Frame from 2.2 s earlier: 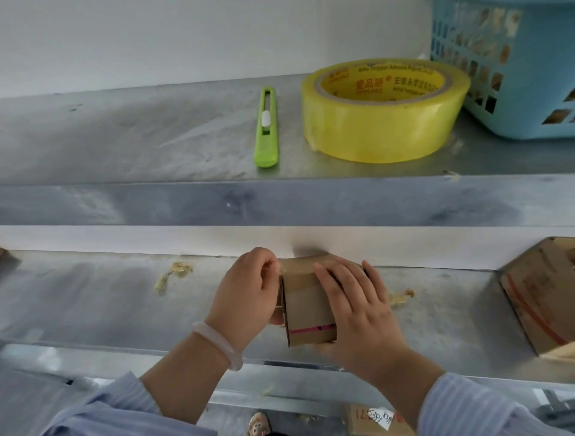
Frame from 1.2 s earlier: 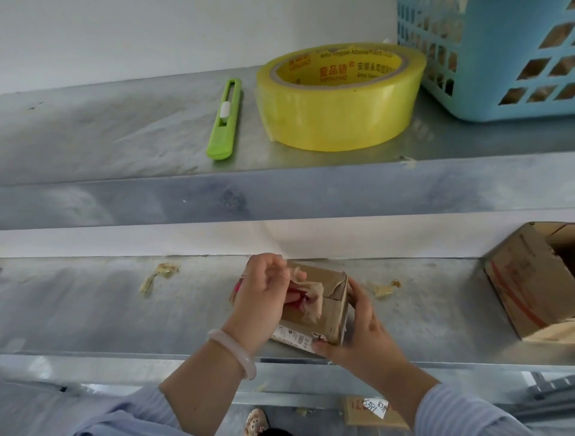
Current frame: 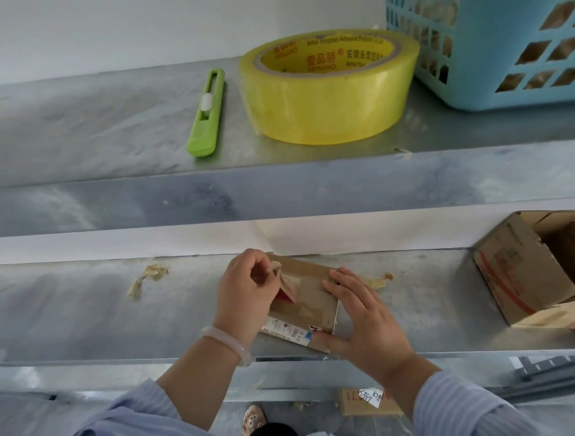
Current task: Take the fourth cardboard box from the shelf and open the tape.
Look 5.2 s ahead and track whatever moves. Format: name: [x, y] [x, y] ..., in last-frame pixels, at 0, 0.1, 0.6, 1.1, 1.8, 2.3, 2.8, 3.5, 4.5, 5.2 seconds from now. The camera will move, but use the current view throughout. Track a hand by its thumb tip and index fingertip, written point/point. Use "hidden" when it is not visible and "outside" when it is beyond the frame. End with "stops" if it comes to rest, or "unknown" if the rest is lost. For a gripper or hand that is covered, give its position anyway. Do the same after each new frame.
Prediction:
small cardboard box with white shipping label: [296, 302] [297, 303] [293, 301] [296, 299] [289, 296] [287, 296] [286, 295] stops
strip of pink and clear packing tape: [282, 285] [284, 286] [290, 291] [275, 281] [280, 287] [275, 284] [267, 275] [254, 274] [254, 273] [264, 272]
left hand: [271, 275]/[269, 274] [270, 276]/[277, 275] [295, 285]/[294, 262] [267, 280]/[273, 280] [290, 291]/[289, 278] [276, 284]/[276, 286] [267, 283]/[271, 277] [262, 273]/[258, 277] [256, 276]/[264, 269] [276, 280]/[270, 257]
right hand: [312, 333]/[325, 282] [311, 334]/[322, 285] [311, 336]/[317, 292] [311, 332]/[318, 289] [307, 332]/[304, 293] [308, 334]/[305, 293] [308, 333]/[306, 291] [295, 311]/[292, 278] [298, 310]/[295, 283] [298, 309]/[296, 284]

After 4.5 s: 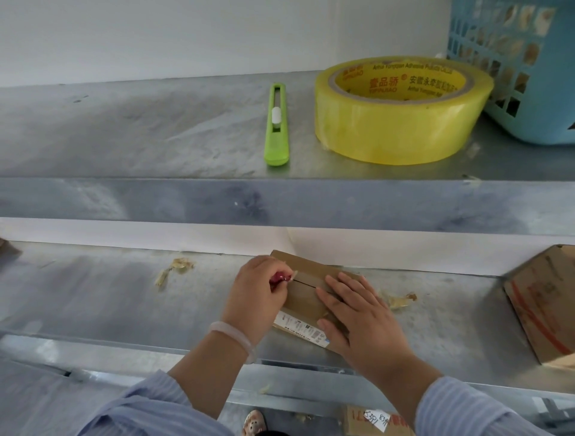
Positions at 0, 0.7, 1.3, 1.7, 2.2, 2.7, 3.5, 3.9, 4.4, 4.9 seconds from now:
small cardboard box with white shipping label: [307, 298] [307, 300] [304, 298] [303, 299] [296, 299] [294, 301] stops
strip of pink and clear packing tape: [281, 277] [290, 278] [281, 277] [275, 276] [245, 272] [247, 281] [248, 283] [250, 284] [232, 290] [190, 273]
left hand: [283, 281]/[291, 275] [302, 287]/[298, 263] [275, 270]/[273, 276] [283, 274]/[283, 266] [249, 272]/[247, 272] [259, 277]/[263, 269] [252, 284]/[260, 271] [251, 279]/[256, 276] [234, 286]/[237, 283] [242, 279]/[253, 274]
right hand: [322, 319]/[319, 292] [321, 318]/[320, 293] [320, 320]/[319, 293] [318, 318]/[319, 293] [301, 320]/[300, 278] [299, 321]/[301, 284] [301, 323]/[302, 285] [301, 326]/[302, 287] [301, 327]/[301, 287] [310, 327]/[309, 295]

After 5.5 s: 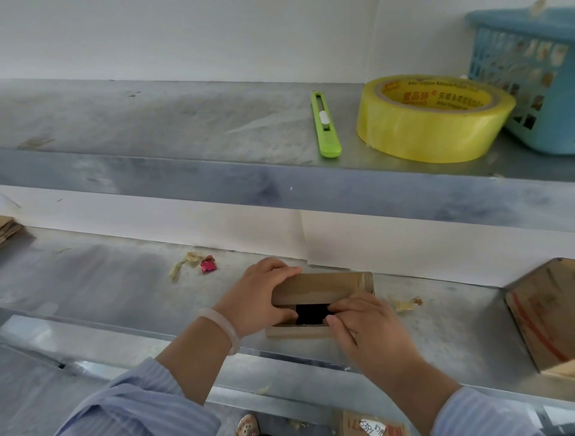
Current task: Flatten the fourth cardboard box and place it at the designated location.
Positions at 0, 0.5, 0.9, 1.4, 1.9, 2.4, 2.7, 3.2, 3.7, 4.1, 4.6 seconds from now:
small cardboard box with white shipping label: [321, 304] [317, 297] [319, 300] [306, 309] [310, 298] [312, 291] [315, 283] [304, 282] [312, 284] [314, 282] [312, 302]
left hand: [297, 308]/[302, 264] [295, 260]/[276, 257] [290, 284]/[282, 257] [252, 331]/[265, 283] [277, 308]/[249, 263] [278, 293]/[274, 267] [249, 287]/[271, 279] [264, 285]/[253, 255] [301, 303]/[270, 248] [246, 295]/[255, 254] [237, 331]/[273, 307]
right hand: [330, 317]/[326, 326] [335, 318]/[351, 270] [340, 305]/[365, 257] [365, 311]/[354, 295] [349, 318]/[356, 283] [348, 297]/[357, 268] [380, 273]/[365, 270] [343, 305]/[341, 262] [322, 306]/[349, 260] [370, 297]/[370, 252] [370, 326]/[354, 304]

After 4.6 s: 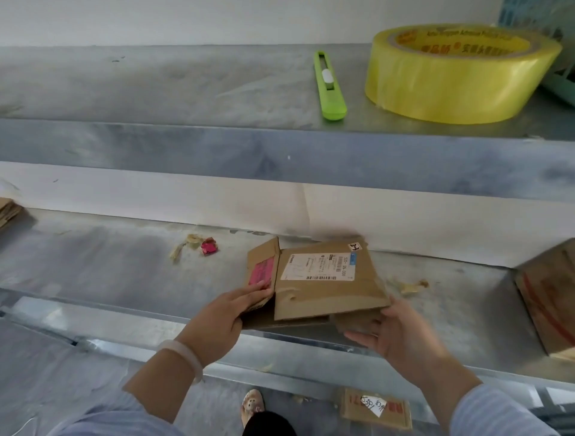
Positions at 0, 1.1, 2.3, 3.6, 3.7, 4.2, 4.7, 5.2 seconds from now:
small cardboard box with white shipping label: [314, 284] [289, 302] [288, 302] [290, 292] [289, 290] [291, 291] [294, 295] [282, 346]
left hand: [238, 313]/[274, 289] [290, 318]/[289, 264] [284, 321]/[285, 274] [282, 316]/[283, 269] [284, 312]/[284, 266] [288, 302]/[288, 260] [282, 294]/[282, 267] [252, 339]/[246, 300]
right hand: [374, 309]/[358, 286] [299, 295]/[322, 263] [296, 315]/[323, 288] [294, 316]/[321, 281] [295, 312]/[322, 279] [305, 286]/[328, 259] [310, 292]/[336, 262] [322, 348]/[370, 326]

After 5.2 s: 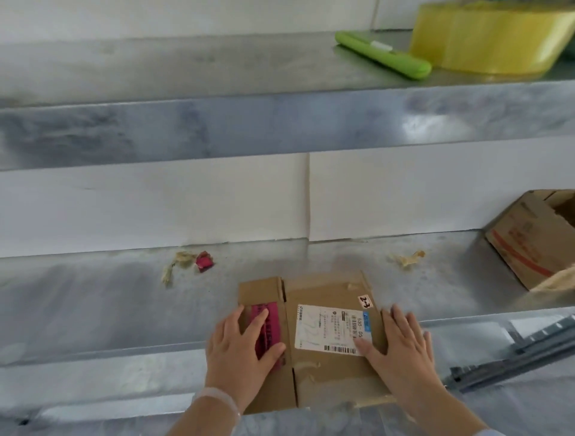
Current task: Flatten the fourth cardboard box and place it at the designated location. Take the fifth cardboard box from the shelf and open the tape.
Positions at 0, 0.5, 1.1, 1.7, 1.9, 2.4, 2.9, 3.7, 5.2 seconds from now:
small cardboard box with white shipping label: [313, 342] [279, 347] outside outside outside outside outside hidden hidden
left hand: [282, 342]/[263, 306] [245, 382]/[214, 333] outside outside outside outside outside outside outside
right hand: [354, 332]/[388, 301] [319, 331]/[340, 299] outside outside outside outside outside outside outside

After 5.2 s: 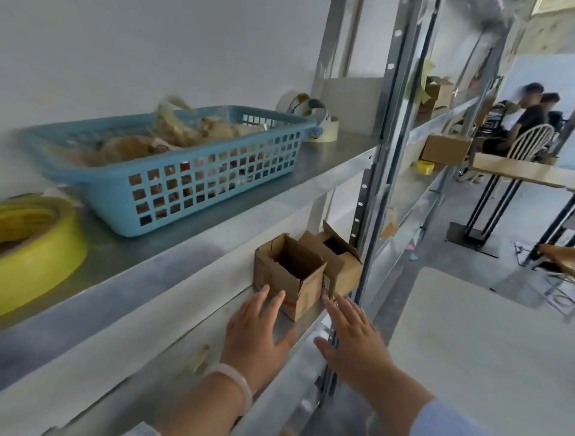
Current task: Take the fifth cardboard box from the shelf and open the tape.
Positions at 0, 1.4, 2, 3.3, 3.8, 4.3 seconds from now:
worn cardboard box with red stripe: [289, 274] [260, 295] [260, 311] [244, 318] [238, 323] [234, 325]
left hand: [295, 326]/[281, 287] [257, 325]/[236, 306] [232, 323]/[233, 311] [228, 325]/[223, 313] [215, 340]/[198, 337] [203, 366]/[204, 367]
right hand: [314, 329]/[326, 287] [288, 292]/[291, 284] [284, 310]/[276, 283] [265, 318]/[261, 276] [252, 324]/[231, 312] [247, 328]/[231, 317]

